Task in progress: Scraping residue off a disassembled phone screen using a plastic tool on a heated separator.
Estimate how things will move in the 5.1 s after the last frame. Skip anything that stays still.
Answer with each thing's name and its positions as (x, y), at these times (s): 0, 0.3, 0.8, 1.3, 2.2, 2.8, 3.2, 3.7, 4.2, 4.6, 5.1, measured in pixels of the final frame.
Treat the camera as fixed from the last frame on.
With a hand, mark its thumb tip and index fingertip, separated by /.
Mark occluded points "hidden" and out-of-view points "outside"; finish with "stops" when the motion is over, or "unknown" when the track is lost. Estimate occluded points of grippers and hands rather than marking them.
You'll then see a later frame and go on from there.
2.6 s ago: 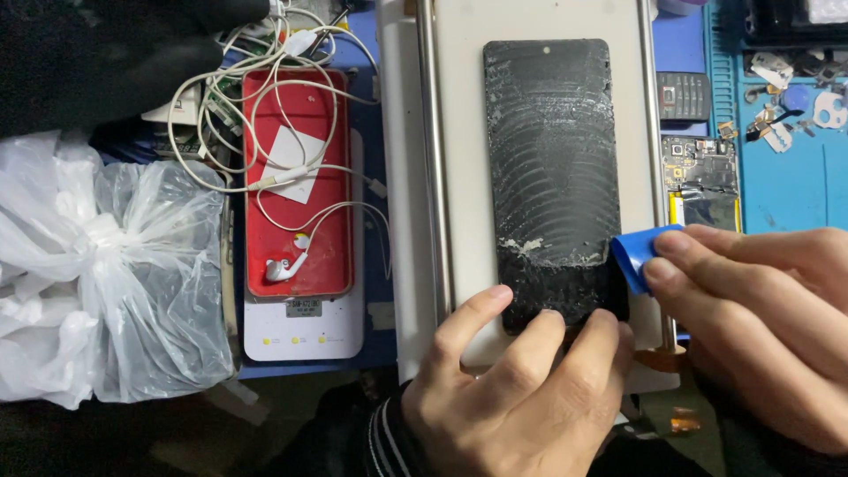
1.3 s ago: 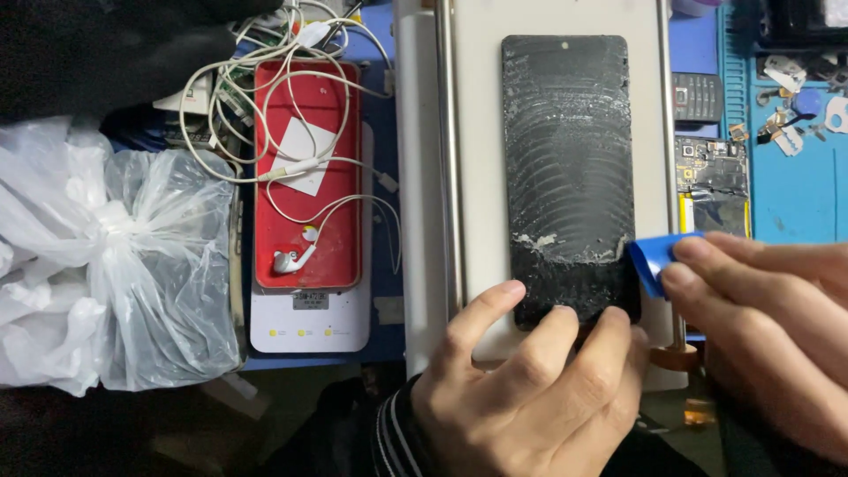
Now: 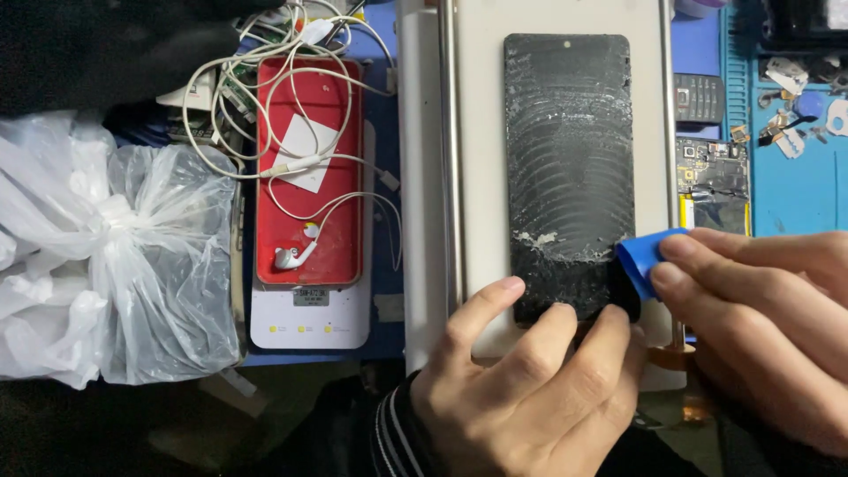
folded blue plastic scraper: (645, 258) (648, 258) (662, 269) (649, 263) (657, 281) (645, 271) (657, 281) (640, 254) (642, 277) (630, 249) (650, 266)
right hand: (667, 350)/(655, 286) (673, 342)/(651, 290) (685, 338)/(668, 291) (666, 346)/(655, 294) (673, 334)/(677, 306) (682, 361)/(662, 301) (690, 353)/(667, 295) (668, 347)/(649, 282) (671, 368)/(653, 309) (677, 361)/(671, 313) (671, 349)/(657, 294)

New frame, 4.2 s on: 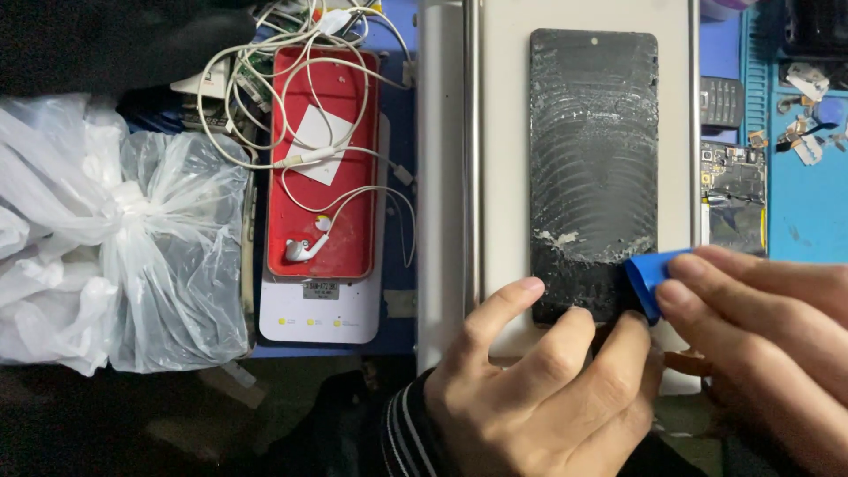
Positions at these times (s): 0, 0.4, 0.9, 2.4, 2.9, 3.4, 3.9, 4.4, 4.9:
folded blue plastic scraper: (653, 280) (641, 251) (662, 269) (719, 300) (700, 298) (692, 281) (724, 312) (692, 280) (721, 305)
left hand: (646, 357)/(659, 348) (642, 356)/(651, 348) (642, 352)/(649, 350) (650, 347)/(662, 347) (651, 338)/(654, 335) (648, 340)/(651, 340) (646, 342)/(653, 345) (640, 344)/(654, 346) (651, 350)/(652, 354)
right hand: (679, 371)/(664, 311) (685, 365)/(681, 316) (680, 352)/(668, 297) (710, 359)/(699, 330) (721, 321)/(695, 306) (734, 334)/(718, 303) (730, 329)/(704, 317) (711, 312)/(688, 303) (728, 325)/(700, 315)

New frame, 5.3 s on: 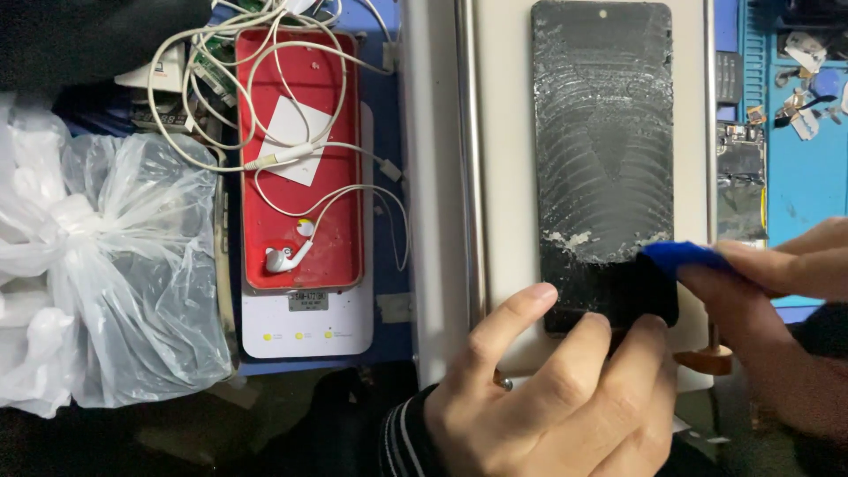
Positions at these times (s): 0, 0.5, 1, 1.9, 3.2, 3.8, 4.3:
folded blue plastic scraper: (685, 257) (693, 252) (695, 269) (665, 252) (679, 263) (669, 243) (693, 280)
left hand: (662, 357)/(671, 356) (656, 359)/(665, 363) (651, 361)/(662, 363) (653, 358)/(654, 365) (660, 372)/(661, 370) stops
right hand: (691, 288)/(663, 294) (698, 279)/(668, 280) (695, 285)/(664, 289) (691, 282)/(657, 273) (680, 292)/(666, 285) (691, 289)/(663, 273) (709, 295)/(723, 286)

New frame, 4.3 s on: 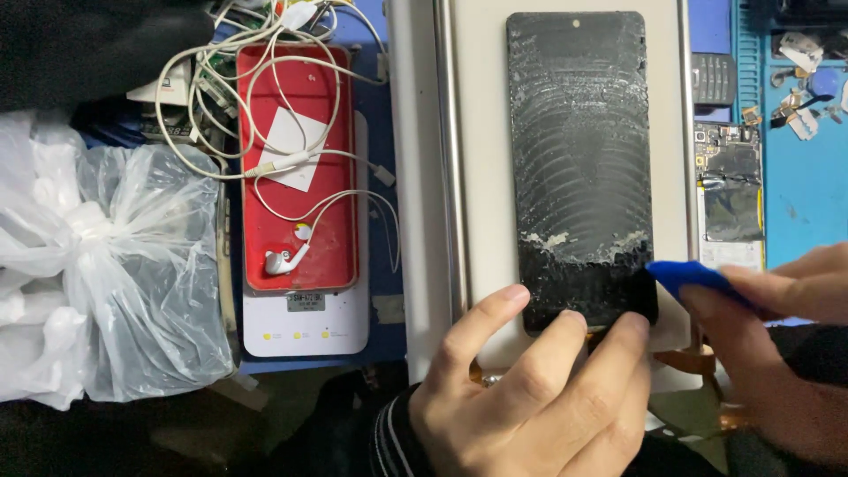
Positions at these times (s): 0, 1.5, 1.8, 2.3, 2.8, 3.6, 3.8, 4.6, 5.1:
folded blue plastic scraper: (690, 278) (700, 254) (701, 252) (696, 240) (698, 255) (754, 273) (720, 281) (690, 247) (691, 262)
left hand: (643, 357)/(644, 357) (627, 348)/(632, 348) (629, 348)/(636, 346) (636, 346)/(638, 346) (636, 344)/(639, 346) (639, 345)/(645, 356) (636, 349)/(645, 351) (614, 350)/(616, 358) (609, 343)/(613, 354)
right hand: (706, 294)/(719, 284) (714, 281)/(730, 222) (711, 275)/(731, 224) (711, 266)/(736, 198) (708, 275)/(720, 216) (741, 298)/(778, 232) (714, 313)/(742, 256) (710, 350)/(684, 272) (660, 317)/(669, 278)

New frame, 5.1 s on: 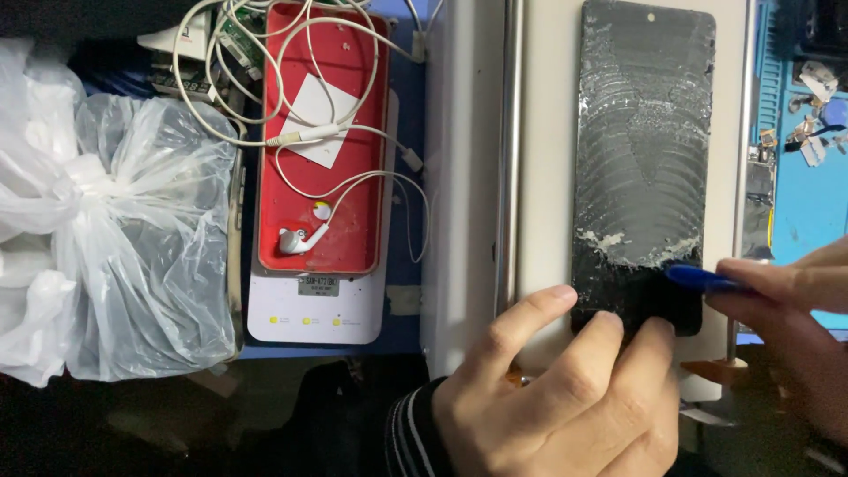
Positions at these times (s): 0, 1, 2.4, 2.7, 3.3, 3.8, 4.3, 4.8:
folded blue plastic scraper: (701, 278) (692, 264) (705, 280) (715, 278) (674, 261) (666, 268) (660, 282) (669, 298)
left hand: (666, 355)/(668, 367) (675, 374)/(694, 385) (685, 380)/(687, 385) (684, 375)/(691, 380) (677, 378)/(679, 381) (683, 381)/(684, 384) (672, 361)/(680, 360) (664, 353)/(673, 367)
right hand: (665, 330)/(677, 292) (682, 308)/(693, 268) (723, 325)/(727, 276) (720, 315)/(720, 277) (699, 326)/(680, 283) (711, 295)/(709, 265) (680, 335)/(694, 309) (671, 345)/(702, 315)

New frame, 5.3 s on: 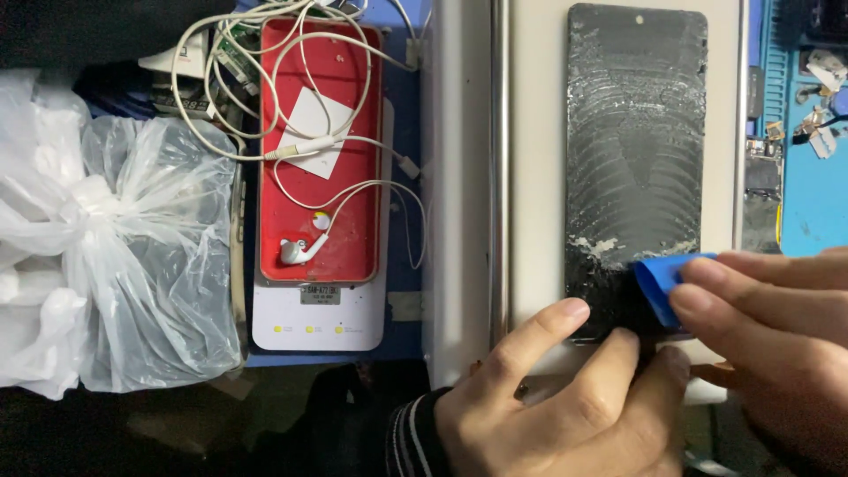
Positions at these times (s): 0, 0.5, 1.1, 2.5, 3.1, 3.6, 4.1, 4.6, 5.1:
folded blue plastic scraper: (664, 284) (673, 276) (705, 280) (678, 261) (687, 285) (684, 275) (675, 263) (668, 267) (655, 261)
left hand: (670, 373)/(684, 378) (665, 363)/(687, 383) (676, 372)/(690, 376) (672, 364)/(682, 370) (668, 363)/(682, 375) (683, 386)/(687, 397) (672, 376)/(674, 395) (668, 373)/(685, 391) (667, 376)/(683, 397)
right hand: (672, 350)/(695, 316) (688, 360)/(705, 314) (717, 344)/(716, 269) (702, 292)/(686, 270) (682, 286)/(663, 259) (702, 348)/(667, 289) (706, 352)/(679, 284) (704, 335)/(677, 287) (691, 300)/(677, 281)

